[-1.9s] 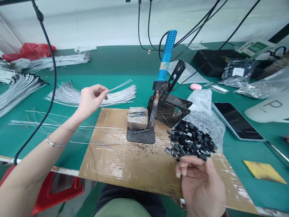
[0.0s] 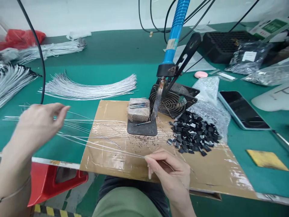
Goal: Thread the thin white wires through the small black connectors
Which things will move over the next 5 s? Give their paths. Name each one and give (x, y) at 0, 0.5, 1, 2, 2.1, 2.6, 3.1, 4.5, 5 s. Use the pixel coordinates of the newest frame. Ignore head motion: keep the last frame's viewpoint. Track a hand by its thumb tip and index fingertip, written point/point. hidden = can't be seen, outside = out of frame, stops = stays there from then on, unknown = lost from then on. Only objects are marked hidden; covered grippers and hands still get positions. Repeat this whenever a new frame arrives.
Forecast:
thin white wire pair: (86, 142) (78, 132) (80, 135) (86, 125) (86, 126) (86, 126) (86, 126) (83, 126) (82, 126)
left hand: (71, 111)/(70, 117) (105, 134)/(105, 138) (131, 153)/(136, 148) (144, 143)/(140, 151) (144, 144)/(140, 150) (144, 143)/(140, 151) (143, 142)/(140, 151) (141, 142)/(139, 148) (141, 140)/(139, 146)
right hand: (147, 157)/(147, 164) (146, 158)/(145, 165) (148, 155)/(147, 162) (154, 146)/(146, 146) (152, 146)/(146, 145) (148, 147)/(146, 144) (148, 147)/(145, 147) (150, 143)/(146, 146) (151, 142)/(145, 141)

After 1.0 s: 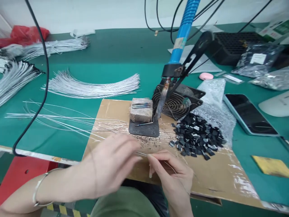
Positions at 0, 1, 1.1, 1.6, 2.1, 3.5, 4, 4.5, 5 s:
thin white wire pair: (81, 133) (87, 124) (87, 124) (87, 125) (87, 125) (85, 124) stops
short bare metal wire: hidden (173, 162) (173, 161) (170, 159) (170, 158) hidden hidden (166, 157) (165, 156)
left hand: (132, 153)/(137, 149) (145, 144)/(141, 151) (146, 145)/(141, 151) (146, 144)/(141, 151) (145, 143)/(141, 152) (142, 143)/(140, 149) (142, 141)/(140, 147) stops
right hand: (149, 156)/(148, 164) (155, 147)/(147, 147) (154, 147)/(148, 146) (150, 148)/(147, 145) (150, 148)/(146, 148) (151, 144)/(148, 148) (152, 143)/(147, 142) (148, 144)/(145, 142) (148, 145)/(145, 146)

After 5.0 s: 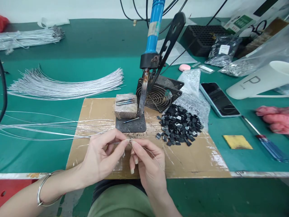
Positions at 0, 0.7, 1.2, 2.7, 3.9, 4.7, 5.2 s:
thin white wire pair: (56, 133) (56, 133) (54, 133) (38, 125) hidden hidden hidden
thin white wire pair: hidden hidden hidden hidden (63, 95) (40, 124) (46, 128)
short bare metal wire: (151, 153) (152, 152) (151, 151) (176, 146) hidden hidden (163, 159)
left hand: (126, 141)/(126, 147) (126, 143)/(127, 149) (126, 142)/(126, 147) (103, 121)/(103, 124) (91, 85)/(91, 88) (71, 135)/(72, 140) (78, 143)/(81, 146)
right hand: (134, 144)/(132, 145) (136, 144)/(133, 147) (136, 144)/(132, 144) (189, 142)/(167, 138) (181, 142)/(166, 146) (144, 152)/(140, 151) (138, 153)/(139, 160)

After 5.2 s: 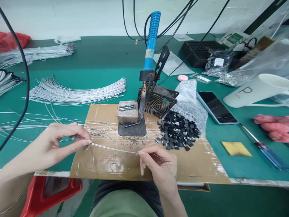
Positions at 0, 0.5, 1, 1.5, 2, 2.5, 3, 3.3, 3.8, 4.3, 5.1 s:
thin white wire pair: (63, 127) (65, 133) (70, 147) (78, 124) (73, 128) (73, 129) (74, 129) (73, 130) (71, 130) (70, 130) (69, 131)
short bare metal wire: (160, 159) (159, 159) (156, 158) (153, 157) (151, 154) (149, 153) (149, 152) (148, 151) (147, 150) hidden hidden
left hand: (86, 141)/(89, 145) (85, 144)/(85, 153) (116, 165)/(121, 164) (128, 147)/(123, 157) (129, 142)/(126, 149) (129, 142)/(127, 149) (129, 143)/(127, 151) (128, 143)/(126, 151) (127, 142)/(127, 149) stops
right hand: (138, 153)/(139, 159) (137, 155)/(139, 160) (130, 158)/(132, 167) (145, 146)/(133, 152) (138, 144)/(132, 145) (133, 145)/(130, 144) (134, 145)/(131, 146) (134, 145)/(131, 147) (134, 143)/(131, 145) stops

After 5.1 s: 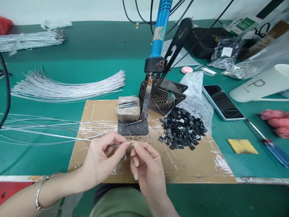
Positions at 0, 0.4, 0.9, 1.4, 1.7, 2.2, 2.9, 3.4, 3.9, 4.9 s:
thin white wire pair: (59, 136) (57, 137) (58, 137) (58, 133) (57, 133) (56, 133) (39, 128) (27, 125) hidden hidden
short bare metal wire: hidden (154, 160) (153, 157) (154, 156) (153, 155) hidden hidden (187, 151) (181, 147) hidden
left hand: (127, 144)/(127, 149) (127, 140)/(126, 146) (127, 142)/(126, 148) (125, 145)/(127, 151) (125, 144)/(126, 150) (125, 143)/(127, 150) (111, 126)/(111, 130) (104, 112)/(105, 114) (99, 97)/(100, 99) (83, 81)/(83, 86)
right hand: (136, 145)/(132, 148) (137, 145)/(131, 143) (134, 146)/(132, 146) (136, 146)/(133, 149) (136, 146)/(132, 150) (135, 147)/(132, 148) (189, 148)/(167, 141) (203, 148)/(179, 142) (194, 146)/(177, 146) (192, 146)/(176, 149)

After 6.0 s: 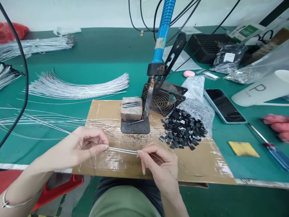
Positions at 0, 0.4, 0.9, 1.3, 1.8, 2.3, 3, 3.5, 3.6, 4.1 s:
thin white wire pair: (65, 131) (70, 130) (74, 129) stops
left hand: (111, 146)/(108, 153) (133, 150)/(130, 158) (134, 141)/(130, 149) (136, 142)/(132, 150) (135, 142)/(132, 150) (134, 143)/(132, 150) (134, 143)/(131, 149) (135, 142)/(131, 149) (134, 142)/(131, 149) (132, 142)/(131, 148)
right hand: (138, 151)/(140, 161) (137, 150)/(137, 161) (147, 147)/(142, 146) (142, 146)/(138, 149) (141, 145)/(137, 142) (141, 145)/(138, 145) (143, 145)/(137, 143) (143, 145)/(137, 144) stops

